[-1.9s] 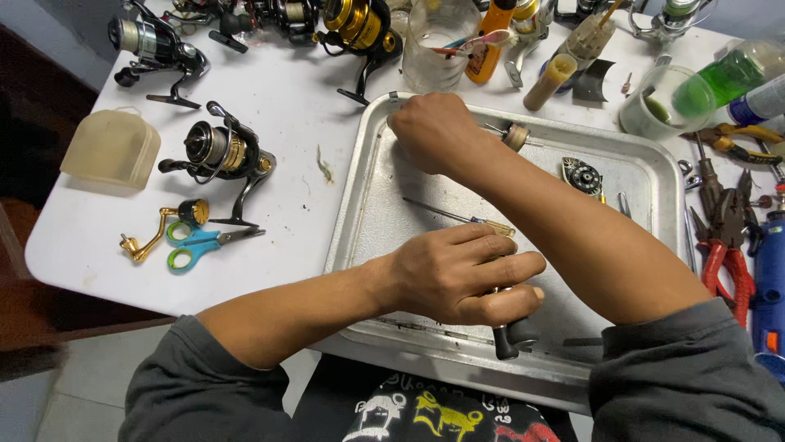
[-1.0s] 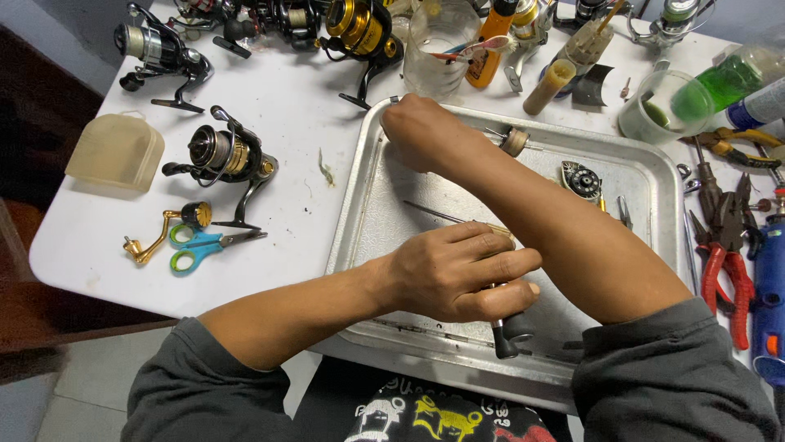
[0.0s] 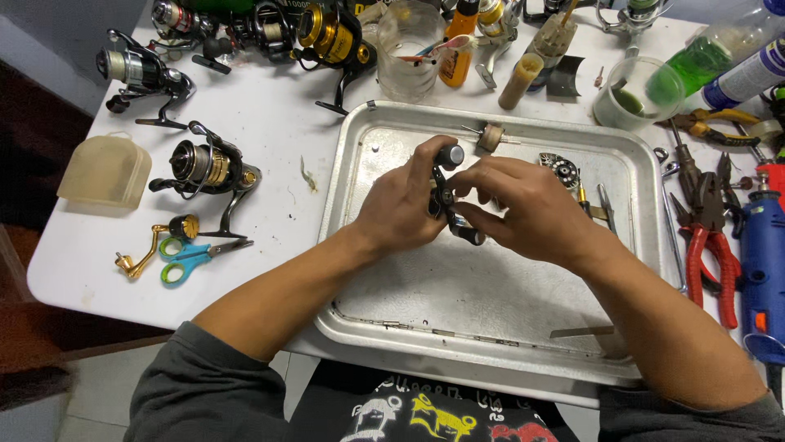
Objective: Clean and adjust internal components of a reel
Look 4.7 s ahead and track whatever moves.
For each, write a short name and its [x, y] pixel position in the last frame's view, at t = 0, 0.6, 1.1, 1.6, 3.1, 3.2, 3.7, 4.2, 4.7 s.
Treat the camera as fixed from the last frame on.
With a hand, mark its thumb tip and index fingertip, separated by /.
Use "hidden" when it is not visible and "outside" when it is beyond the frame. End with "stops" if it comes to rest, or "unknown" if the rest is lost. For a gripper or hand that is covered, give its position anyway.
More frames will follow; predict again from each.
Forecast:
cream and black baitcasting reel body: [438, 196] [443, 203] [443, 207] [380, 144] [377, 169] [378, 168] stops
black double-knob reel handle: [449, 199] [453, 207] [454, 210] [394, 131] [382, 155] [382, 155] [385, 153] [386, 161] [387, 159]
small reel spool with shaft: [489, 138] [489, 138] [489, 138] [489, 138] [489, 138] [489, 138] [489, 138] [500, 139] [548, 102]
crumpled dirty white rag: [509, 188] [509, 188] [509, 188] [509, 188] [509, 188] [510, 186] [618, 222] stops
screwdriver with clear yellow handle: hidden hidden hidden [452, 217] [537, 263] stops
left hand: [449, 203]/[450, 143] [446, 210]/[461, 151] [447, 215]/[464, 153] [418, 146]/[387, 88] [406, 171]/[380, 107] [405, 170]/[376, 102] [409, 170]/[379, 100] [409, 173]/[381, 108] [410, 174]/[386, 111]
right hand: [460, 203]/[454, 187] [459, 206]/[460, 201] [462, 208]/[465, 204] [460, 203]/[467, 183] [522, 242]/[536, 227] [528, 206]/[526, 179] [604, 209]/[618, 195] [500, 148]/[514, 131] [546, 103]/[552, 80]

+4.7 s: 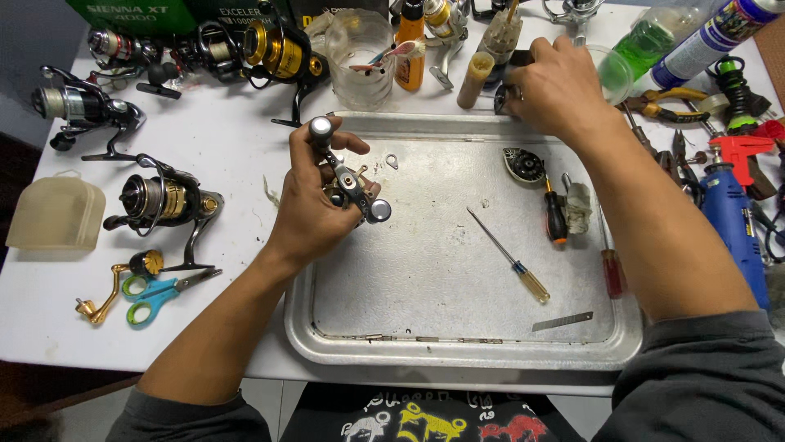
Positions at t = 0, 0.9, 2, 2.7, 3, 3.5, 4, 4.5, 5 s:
cream and black baitcasting reel body: [345, 188] [362, 216] [375, 225] [405, 237] [407, 240] [407, 242] [310, 171] [290, 160] [295, 164]
black double-knob reel handle: [347, 177] [375, 214] [385, 222] [414, 238] [417, 240] [417, 245] [306, 156] [282, 146] [289, 146]
oval reel side plate: [525, 166] [493, 147] [263, 162] stops
left hand: [372, 189]/[339, 129] [398, 220]/[372, 148] [407, 224]/[376, 162] [414, 244]/[417, 186] [413, 244]/[419, 190] [415, 245]/[421, 191] [341, 166]/[287, 113] [311, 153]/[257, 105] [319, 152]/[264, 108]
right hand: [504, 101]/[507, 78] [485, 174]/[490, 134] [423, 166]/[416, 157] [416, 241]/[419, 231] [421, 241]/[424, 235] [422, 239]/[420, 230] [397, 176]/[397, 162] [364, 157]/[364, 149] [405, 168]/[383, 153]

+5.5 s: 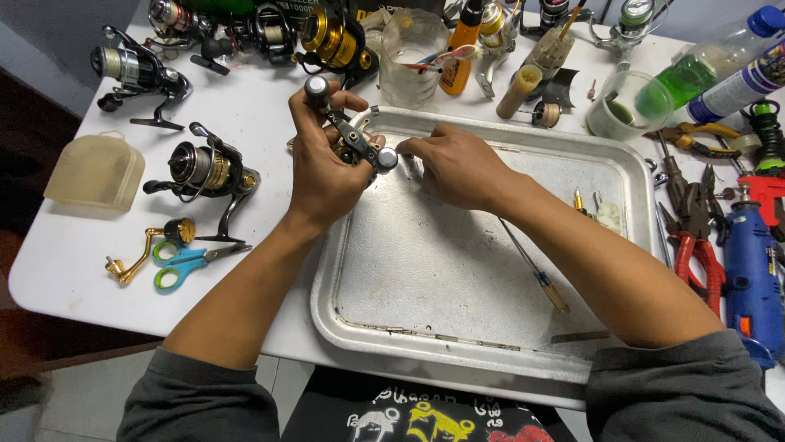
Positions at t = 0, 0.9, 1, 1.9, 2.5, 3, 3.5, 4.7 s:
cream and black baitcasting reel body: [353, 147] [404, 184] [404, 182] [372, 174] [369, 174] [371, 174] [375, 177] [382, 177]
black double-knob reel handle: [351, 133] [391, 160] [394, 158] [338, 122] [330, 124] [331, 121] [339, 123] [351, 126]
crumpled dirty white rag: [608, 215] [608, 215] [608, 215] [418, 184] [414, 183] [448, 215] [447, 288] [501, 276]
left hand: [377, 142]/[338, 90] [424, 177]/[398, 129] [424, 177]/[398, 130] [381, 140]/[346, 102] [372, 132]/[337, 102] [374, 133]/[337, 103] [380, 135]/[341, 105] [389, 136]/[343, 106]
right hand: [426, 169]/[401, 153] [599, 148]/[604, 141] [599, 166]/[616, 160] [421, 188]/[418, 177] [416, 180]/[414, 171] [450, 224]/[441, 217] [459, 286]/[450, 282] [506, 288]/[504, 280]

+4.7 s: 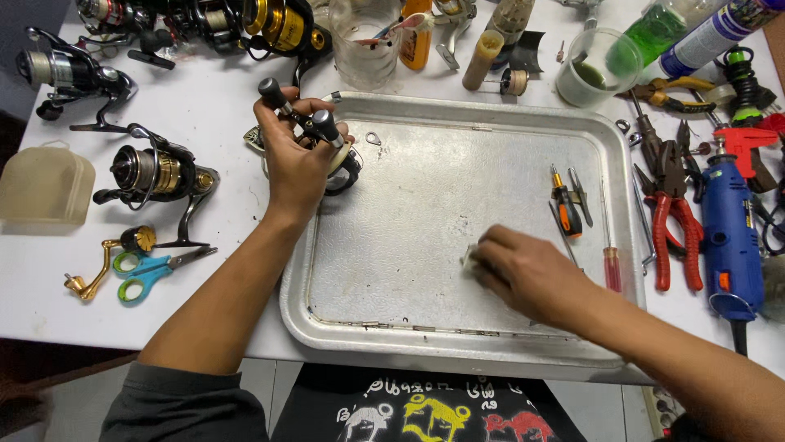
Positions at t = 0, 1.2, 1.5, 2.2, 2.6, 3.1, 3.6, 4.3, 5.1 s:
cream and black baitcasting reel body: [340, 167] [341, 169] [338, 166] [340, 156] [398, 182] [408, 198] [408, 197] [404, 196] [410, 200]
black double-knob reel handle: [299, 115] [307, 118] [305, 117] [335, 148] [406, 179] [413, 193] [414, 192] [412, 189] [451, 148]
crumpled dirty white rag: [472, 258] [379, 283] [397, 177] [498, 218] [496, 229] stops
left hand: [342, 123]/[289, 94] [343, 126]/[298, 98] [340, 125]/[296, 100] [367, 154]/[324, 105] [419, 183]/[396, 128] [428, 203]/[401, 128] [428, 208]/[401, 126] [426, 199]/[413, 158] [433, 204]/[424, 169]
right hand: [478, 269]/[476, 261] [383, 285]/[380, 279] [393, 186]/[402, 183] [512, 208]/[503, 200] [437, 238]/[454, 205] [417, 224]/[436, 227] [424, 222]/[440, 226] [421, 219]/[434, 223] [453, 185]/[461, 198]

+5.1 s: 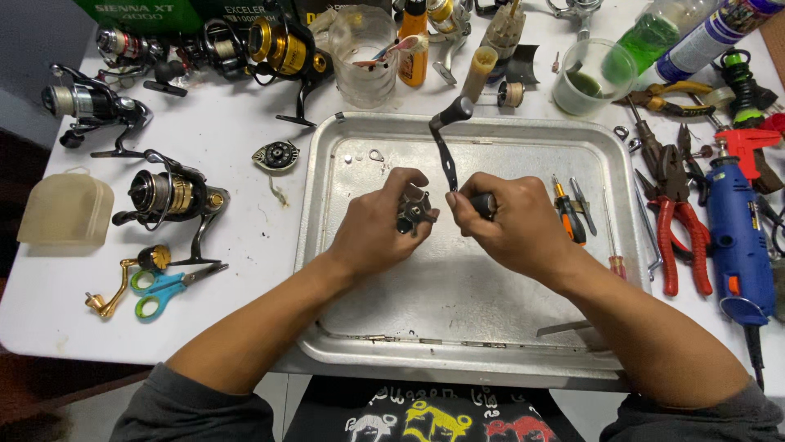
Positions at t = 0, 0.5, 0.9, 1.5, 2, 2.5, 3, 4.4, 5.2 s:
cream and black baitcasting reel body: [412, 212] [384, 201] [391, 203] [396, 203] [407, 207] [417, 198] [455, 178] [459, 190] [465, 177]
black double-knob reel handle: [449, 162] [465, 126] [438, 103] [421, 109] stops
left hand: [434, 216]/[424, 183] [405, 189]/[393, 165] [410, 201]/[407, 174] [428, 208]/[411, 190] [419, 231]/[413, 180] [421, 206]/[405, 157] [420, 193]/[420, 163] [418, 203]/[437, 182] [407, 184]/[423, 190]
right hand: [453, 197]/[461, 210] [478, 154]/[484, 150] [463, 112]/[471, 108] [444, 108]/[461, 88] [428, 221]/[428, 189] [425, 220]/[425, 179] [453, 203]/[465, 156] [460, 176]/[442, 193] [461, 156]/[450, 165]

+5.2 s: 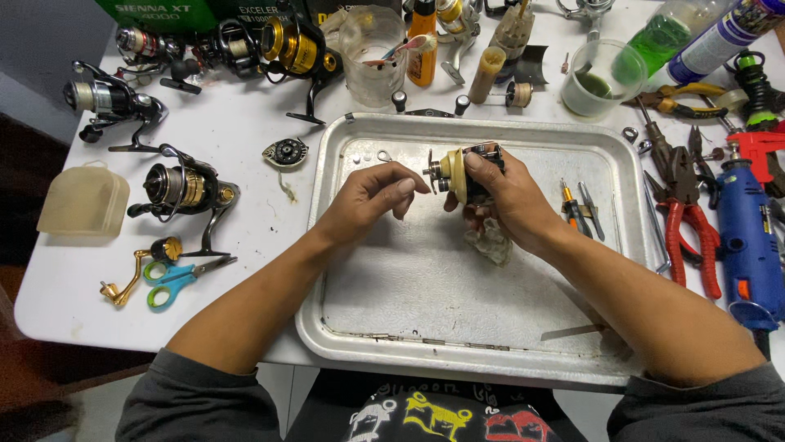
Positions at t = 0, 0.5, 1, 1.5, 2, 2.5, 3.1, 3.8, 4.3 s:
left hand: [411, 180]/[427, 187] [397, 164]/[436, 181] [395, 164]/[431, 160] [394, 165]/[433, 167] [392, 164]/[434, 176] [381, 170]/[435, 177] [380, 172]/[437, 172] [388, 164]/[428, 170] [386, 166]/[428, 165]
right hand: [465, 153]/[454, 163] [467, 154]/[456, 165] [467, 157]/[455, 169] [468, 156]/[456, 167] [489, 143]/[452, 174] [491, 148]/[451, 169] [494, 146]/[452, 164] stops

